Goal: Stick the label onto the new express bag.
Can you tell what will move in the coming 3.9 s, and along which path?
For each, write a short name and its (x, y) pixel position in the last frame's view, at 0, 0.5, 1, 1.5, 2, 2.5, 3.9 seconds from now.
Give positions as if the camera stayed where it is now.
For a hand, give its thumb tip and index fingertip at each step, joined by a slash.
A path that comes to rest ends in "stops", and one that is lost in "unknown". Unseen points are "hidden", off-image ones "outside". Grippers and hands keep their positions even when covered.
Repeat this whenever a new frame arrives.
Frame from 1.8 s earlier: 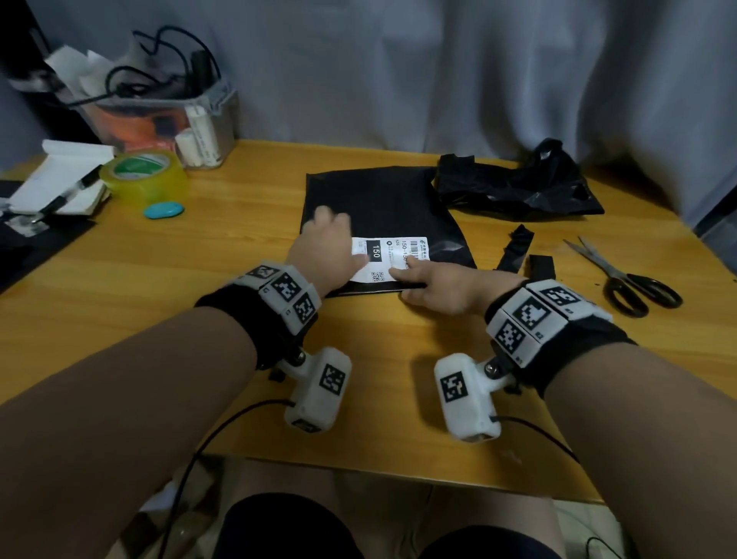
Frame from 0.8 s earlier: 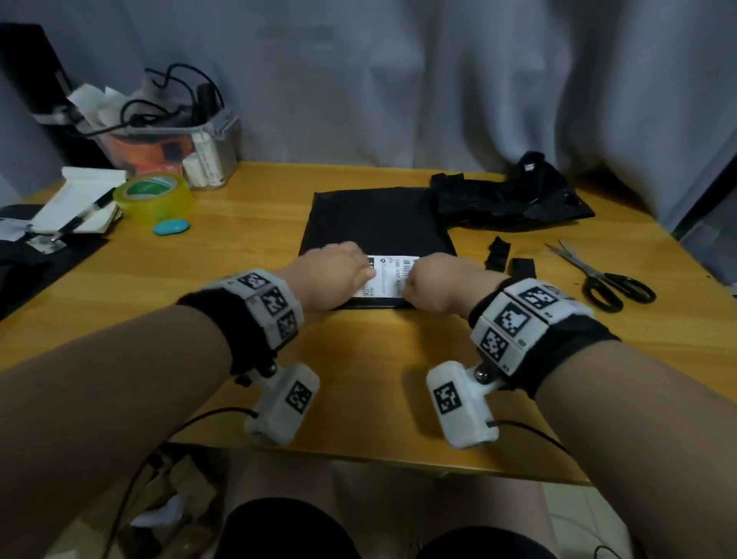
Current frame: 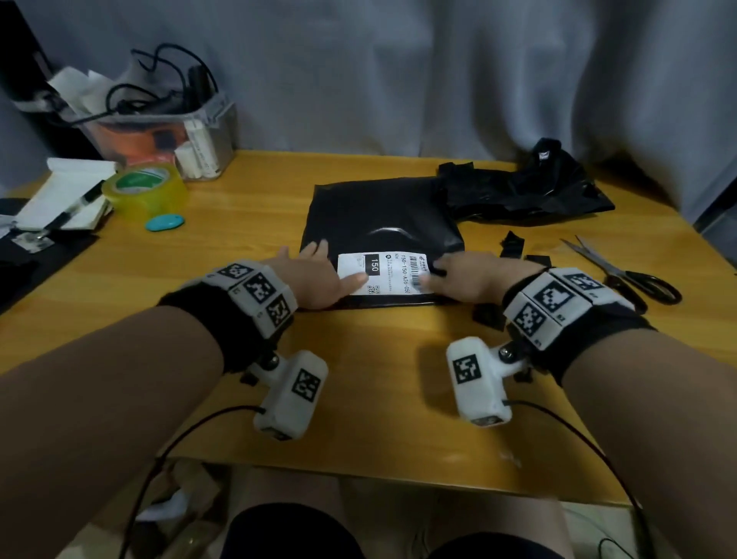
left hand: (362, 277)/(329, 264) (372, 289)/(355, 247) (366, 264)/(354, 231) (379, 290)/(372, 250) (348, 286)/(329, 260) (379, 289)/(373, 254) (380, 301)/(366, 243)
right hand: (418, 274)/(440, 271) (388, 280)/(387, 247) (402, 262)/(413, 230) (402, 283)/(426, 252) (413, 288)/(439, 262) (385, 281)/(398, 250) (378, 302)/(399, 252)

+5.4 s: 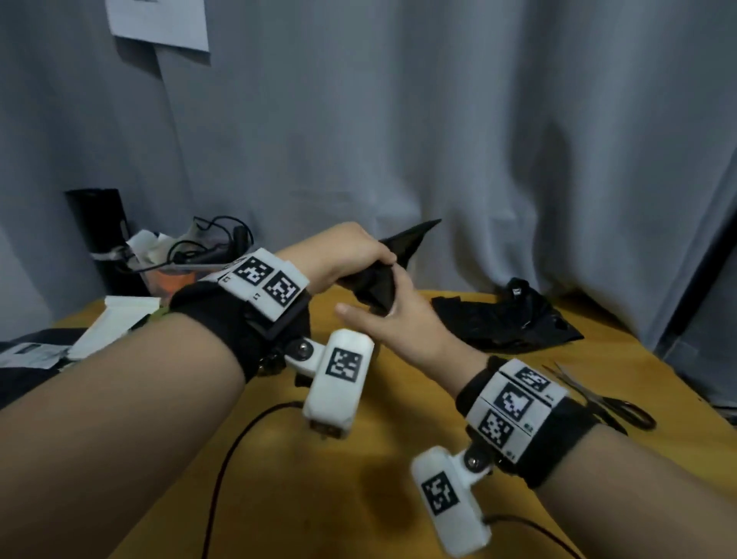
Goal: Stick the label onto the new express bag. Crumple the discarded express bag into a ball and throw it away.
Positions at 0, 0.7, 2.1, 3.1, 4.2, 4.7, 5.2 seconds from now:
flat black express bag with white label: (386, 267) (397, 295) (335, 327) stops
crumpled black express bag: (507, 322) (507, 322) (507, 322) (486, 321) (431, 316) (448, 316) (446, 310)
long black plastic strip: (494, 389) (494, 389) (494, 389) (489, 343) hidden hidden hidden
short black plastic scrap: (519, 401) (519, 401) (519, 401) (519, 401) (508, 414) (492, 354) hidden
left hand: (397, 256)/(389, 269) (360, 249)/(357, 230) (476, 359)/(467, 311) (476, 335)/(478, 332) (426, 332)/(429, 333) (448, 325)/(453, 327) (449, 348)/(451, 343)
right hand: (342, 306)/(367, 261) (434, 234)/(432, 226) (529, 327)/(518, 316) (494, 347)/(489, 344) (486, 407)/(489, 381) (480, 330)/(480, 327) (444, 352)/(441, 310)

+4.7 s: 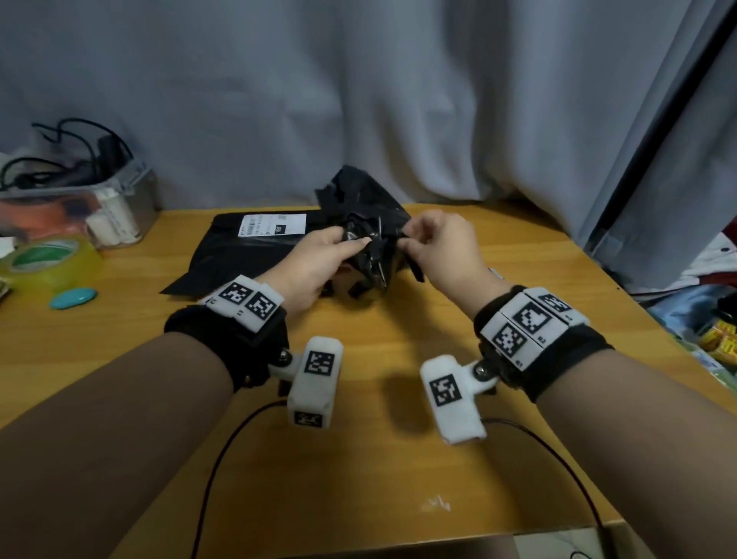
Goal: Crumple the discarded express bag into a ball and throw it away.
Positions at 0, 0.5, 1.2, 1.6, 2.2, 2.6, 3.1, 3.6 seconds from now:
crumpled black express bag: (364, 225) (358, 216) (372, 250) (366, 272) (528, 344) outside outside outside
left hand: (367, 236)/(374, 238) (367, 261)/(369, 255) (330, 265)/(355, 254) (372, 262)/(391, 228) (529, 317)/(517, 289) outside outside outside
right hand: (403, 238)/(402, 235) (360, 267)/(357, 219) (361, 179)/(364, 128) (363, 275)/(364, 223) (569, 313)/(539, 294) outside outside outside

